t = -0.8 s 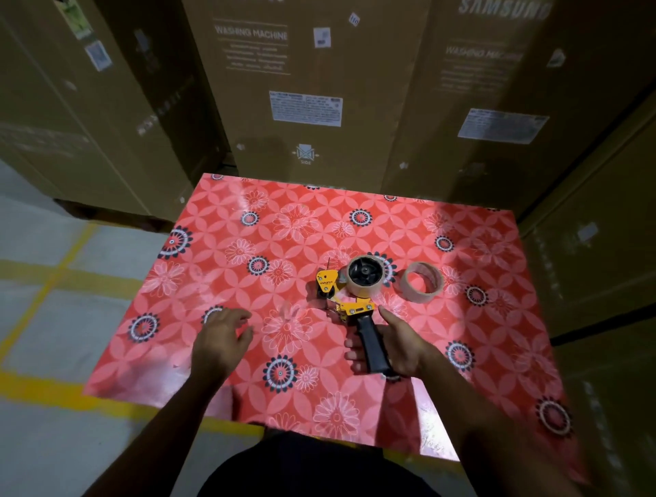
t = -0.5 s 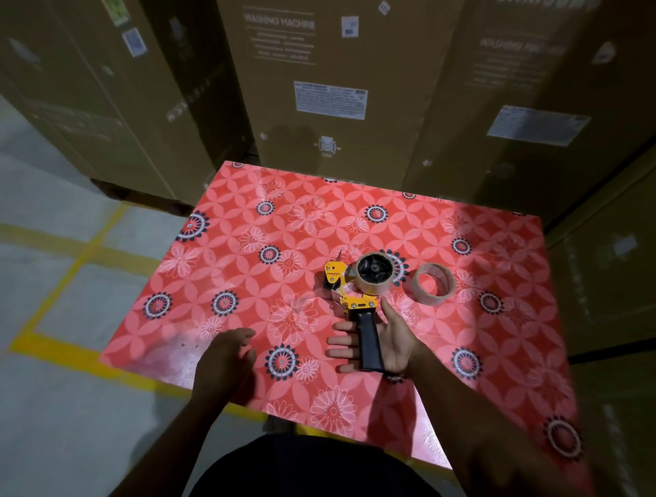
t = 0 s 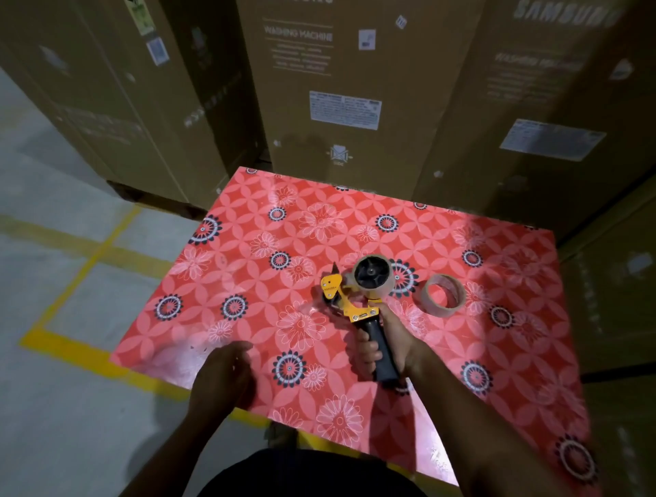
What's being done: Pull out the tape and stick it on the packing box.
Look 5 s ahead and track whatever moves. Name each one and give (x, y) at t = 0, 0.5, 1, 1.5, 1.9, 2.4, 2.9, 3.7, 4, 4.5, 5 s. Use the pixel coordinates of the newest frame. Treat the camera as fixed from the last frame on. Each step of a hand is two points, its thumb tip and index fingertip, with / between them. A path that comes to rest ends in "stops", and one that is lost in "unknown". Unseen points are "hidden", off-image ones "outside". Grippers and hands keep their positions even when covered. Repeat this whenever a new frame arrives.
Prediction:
yellow and black tape dispenser with tape roll: (364, 309) (359, 303) (360, 287) (371, 300) (359, 296) (382, 295) (374, 303) (323, 279) (293, 270) (286, 268) (300, 272)
left hand: (247, 359)/(251, 349) (306, 299)/(304, 278) (313, 317)/(324, 323) (272, 293)/(278, 293) (323, 315)/(336, 329) (333, 330)/(344, 328) (290, 309)/(294, 307) (217, 273)/(213, 279) (203, 269)/(205, 272) (196, 264)/(179, 256) (233, 283)/(222, 259)
right hand: (364, 303)/(366, 335) (368, 313)/(386, 335) (368, 296)/(388, 326) (380, 313)/(391, 331) (370, 306)/(387, 330) (392, 306)/(407, 331) (387, 316)/(402, 340) (333, 283)/(355, 306) (303, 272)/(320, 291) (292, 272)/(309, 292) (305, 275)/(326, 296)

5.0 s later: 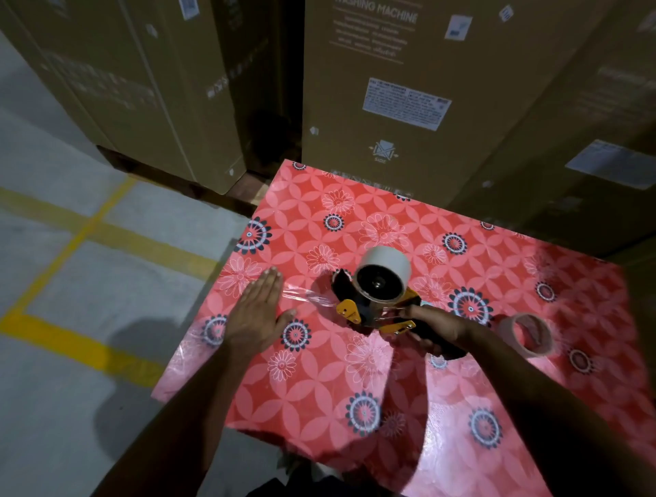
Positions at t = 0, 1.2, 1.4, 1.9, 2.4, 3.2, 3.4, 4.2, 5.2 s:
yellow and black tape dispenser with tape roll: (385, 306) (487, 355) (495, 357) (470, 341) (447, 333) (498, 378) (477, 363) (452, 335) (454, 337)
left hand: (294, 306)/(276, 274) (393, 369)/(379, 321) (408, 379)/(394, 329) (355, 359)/(328, 302) (353, 360)/(330, 302) (359, 362)/(330, 305) (358, 361)/(328, 305) (352, 355)/(335, 308) (412, 406)/(426, 368)
right hand: (396, 313)/(417, 337) (491, 360)/(504, 387) (500, 364)/(517, 397) (475, 366)/(488, 333) (462, 343)/(472, 308) (481, 364)/(474, 400) (468, 350)/(451, 378) (445, 346)/(441, 363) (480, 403)/(474, 404)

